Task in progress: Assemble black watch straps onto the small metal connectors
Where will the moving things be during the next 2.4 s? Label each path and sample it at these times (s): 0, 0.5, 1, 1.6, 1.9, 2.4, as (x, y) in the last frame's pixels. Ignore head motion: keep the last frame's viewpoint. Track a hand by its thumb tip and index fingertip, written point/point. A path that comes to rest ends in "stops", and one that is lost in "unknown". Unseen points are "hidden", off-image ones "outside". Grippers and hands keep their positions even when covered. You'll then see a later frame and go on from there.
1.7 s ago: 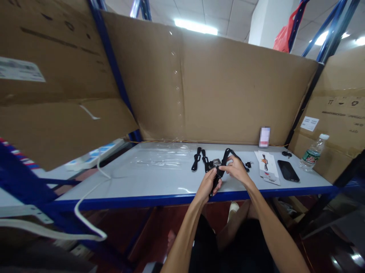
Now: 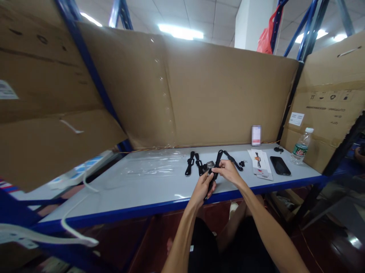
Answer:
left hand: (216, 172)/(216, 176) (214, 172)/(212, 177) (215, 173)/(212, 178) (215, 170)/(214, 175) (216, 170)/(216, 173) (212, 163)/(211, 170)
right hand: (211, 168)/(218, 170) (247, 153)/(246, 157) (247, 164)/(243, 162) (222, 164)/(221, 164) (214, 168)/(212, 167) (213, 163)/(208, 163)

